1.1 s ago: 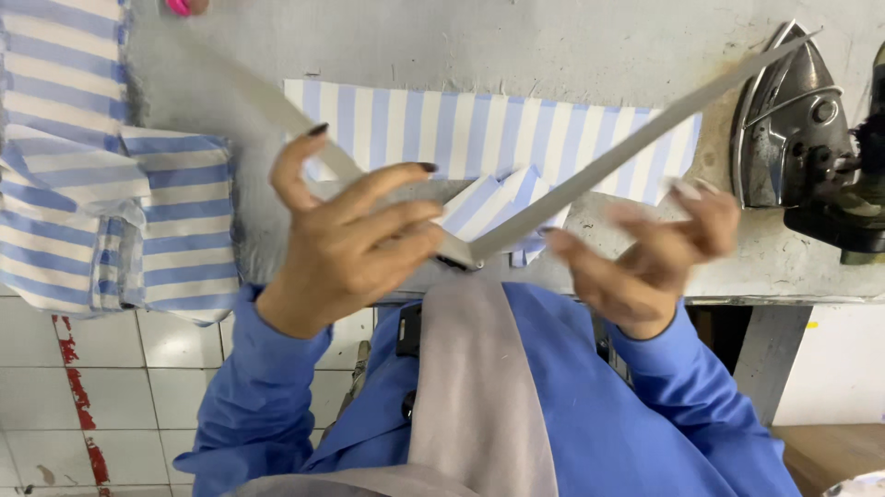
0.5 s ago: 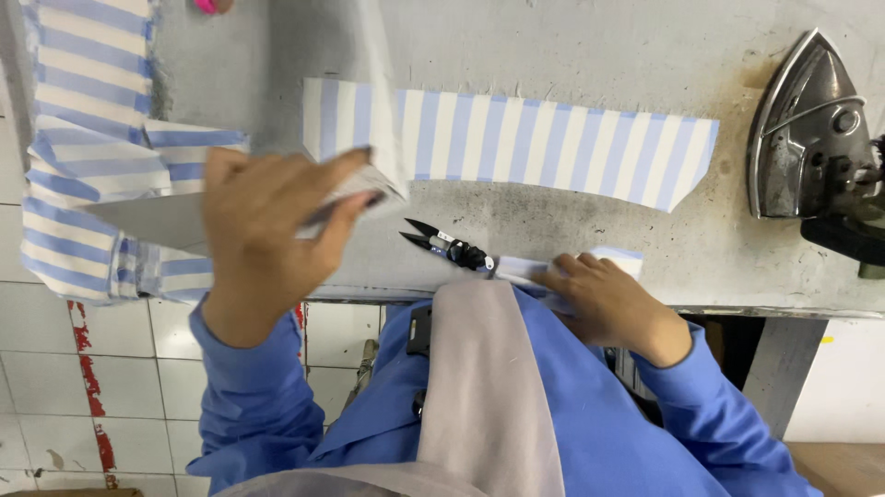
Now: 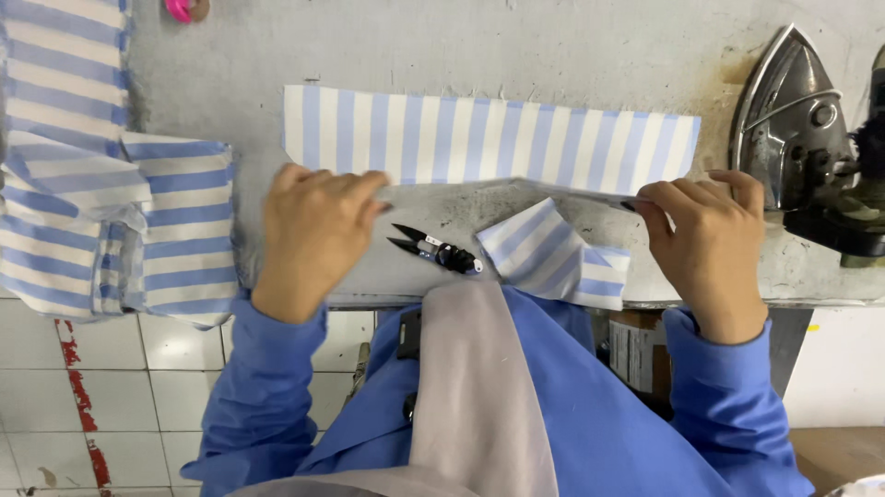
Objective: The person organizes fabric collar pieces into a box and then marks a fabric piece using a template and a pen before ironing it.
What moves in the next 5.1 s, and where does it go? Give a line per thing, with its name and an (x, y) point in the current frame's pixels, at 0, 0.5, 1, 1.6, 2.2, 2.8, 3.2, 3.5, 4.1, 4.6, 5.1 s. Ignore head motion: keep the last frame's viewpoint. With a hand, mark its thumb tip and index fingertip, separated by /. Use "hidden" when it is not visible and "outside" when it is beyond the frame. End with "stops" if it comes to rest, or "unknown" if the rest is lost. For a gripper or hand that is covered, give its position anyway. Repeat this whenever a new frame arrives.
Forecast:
white paper collar template: (514, 184) (512, 175) (498, 143) (495, 146) (496, 142) (501, 141) (499, 141) stops
left hand: (392, 213)/(394, 193) (317, 187)/(310, 193) (297, 133)/(300, 140) (302, 139)/(297, 140) (296, 136)/(300, 143) (301, 136)/(303, 143) (299, 129)/(302, 141) stops
right hand: (633, 207)/(641, 215) (686, 213)/(716, 210) (695, 160)/(695, 166) (690, 162)/(693, 163) (671, 165)/(690, 161) (679, 164)/(695, 159) (672, 164)/(690, 160) (669, 164)/(687, 160) (667, 167)/(684, 158) stops

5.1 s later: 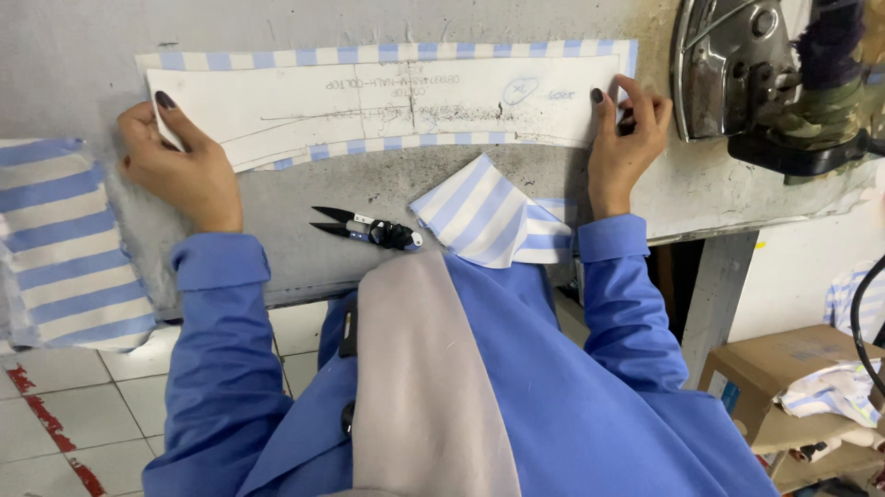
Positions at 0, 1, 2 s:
left hand: (163, 114)/(172, 126) (174, 125)/(169, 124) (169, 130)/(151, 127)
right hand: (605, 101)/(618, 88) (572, 127)/(583, 99) (570, 127)/(585, 99)

